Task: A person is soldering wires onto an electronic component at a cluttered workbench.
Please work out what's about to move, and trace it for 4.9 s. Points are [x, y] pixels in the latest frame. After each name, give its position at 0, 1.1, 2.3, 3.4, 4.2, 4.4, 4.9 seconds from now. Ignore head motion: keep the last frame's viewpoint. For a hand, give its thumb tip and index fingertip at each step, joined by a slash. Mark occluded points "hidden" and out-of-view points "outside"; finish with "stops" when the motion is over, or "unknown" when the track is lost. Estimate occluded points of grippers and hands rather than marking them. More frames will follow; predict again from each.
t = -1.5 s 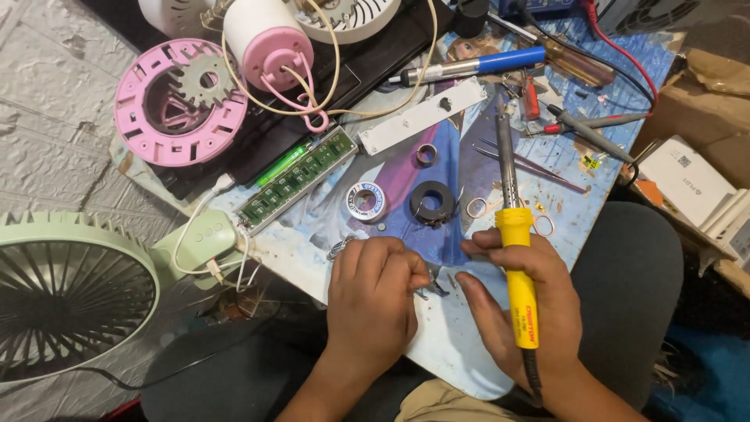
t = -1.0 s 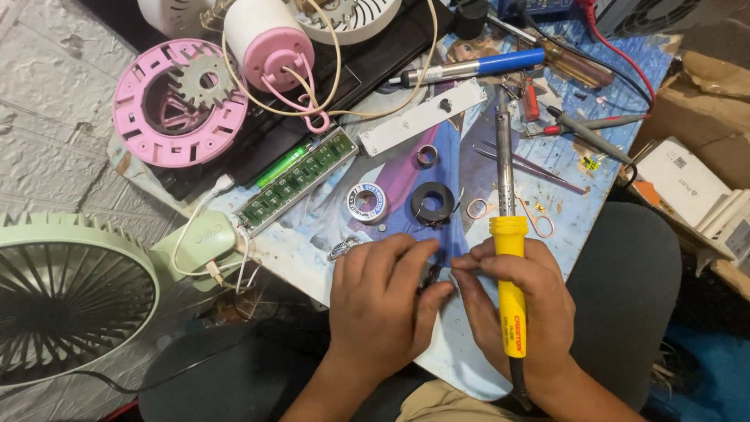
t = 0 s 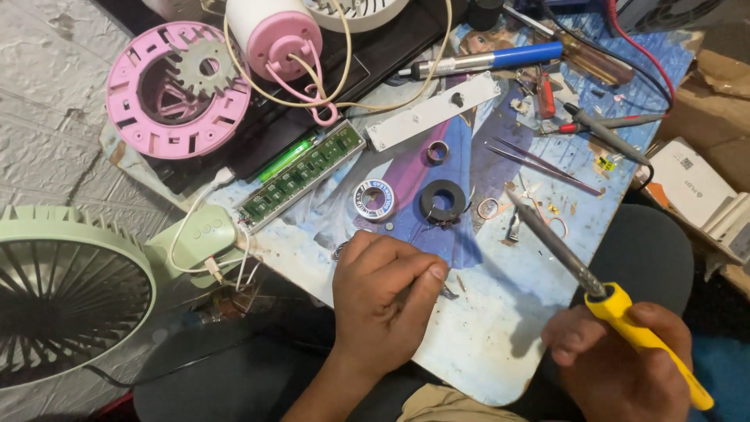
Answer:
yellow-handled soldering iron: [607, 301] [578, 318] [578, 316] [564, 339] [561, 341] stops
left hand: [436, 266]/[446, 276] [441, 259]/[449, 262] [443, 258]/[451, 261] [444, 262]/[449, 271] stops
right hand: [657, 359]/[637, 315] [643, 342]/[603, 307] [644, 339]/[602, 305] [603, 372]/[583, 335] [597, 372]/[579, 339] [591, 375]/[575, 341] [590, 372]/[576, 343]

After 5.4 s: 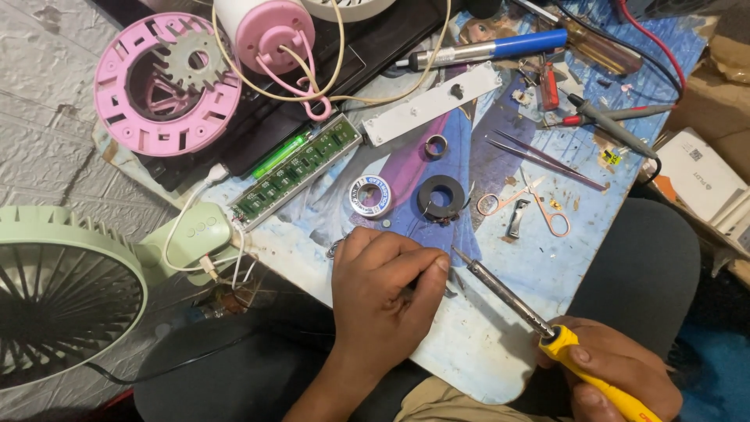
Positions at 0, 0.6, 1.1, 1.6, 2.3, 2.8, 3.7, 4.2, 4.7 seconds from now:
yellow-handled soldering iron: [558, 342] [556, 345] [555, 345] [554, 345] [554, 345] [553, 345] [572, 332] stops
left hand: [441, 260]/[448, 267] [442, 260]/[449, 266] [443, 260]/[449, 266] [442, 260]/[449, 264] [442, 260]/[449, 264] [442, 260]/[450, 264] [444, 259]/[454, 252] stops
right hand: [588, 375]/[574, 345] [583, 377]/[572, 348] [581, 374]/[569, 350] [580, 373]/[567, 352] [580, 374]/[567, 353] [579, 379]/[565, 354] [617, 368]/[595, 324] stops

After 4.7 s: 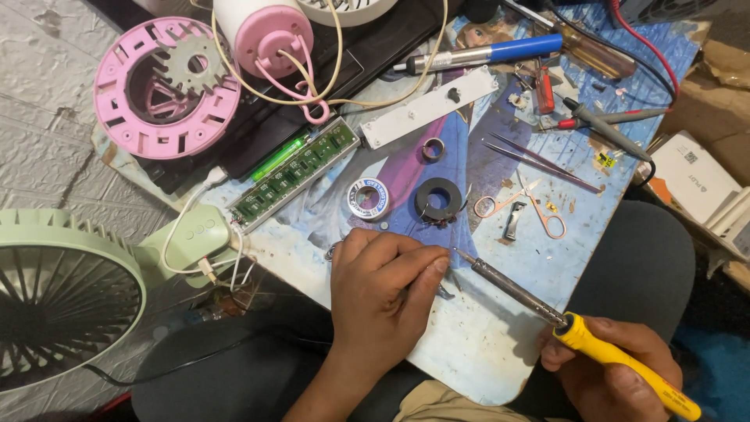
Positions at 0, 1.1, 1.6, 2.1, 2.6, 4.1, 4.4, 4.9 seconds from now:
yellow-handled soldering iron: [570, 329] [560, 341] stops
right hand: [619, 369]/[595, 324] [590, 380]/[585, 343] [591, 381]/[584, 343] [589, 378]/[585, 342] [590, 378]/[585, 343] [584, 375]/[580, 344] [581, 378]/[578, 346] [585, 373]/[581, 341]

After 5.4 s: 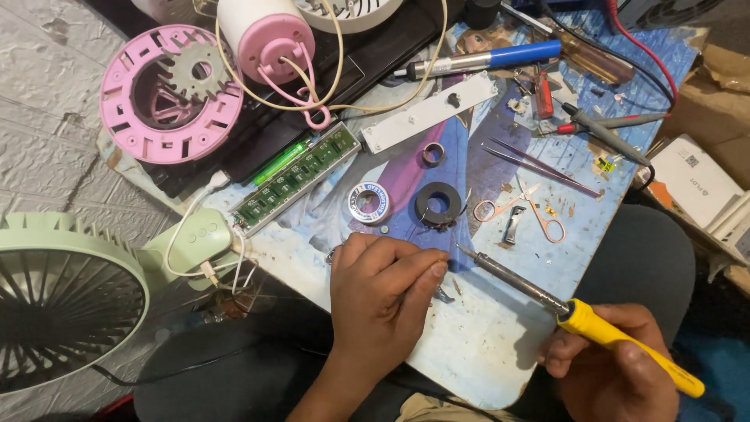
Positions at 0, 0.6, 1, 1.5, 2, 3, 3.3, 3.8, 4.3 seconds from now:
yellow-handled soldering iron: [575, 318] [575, 319] [576, 318] [575, 313] [570, 304] stops
right hand: [627, 353]/[601, 314] [628, 349]/[600, 316] [631, 346]/[598, 312] [631, 333]/[589, 308] [618, 317]/[582, 301] [613, 311]/[577, 301] stops

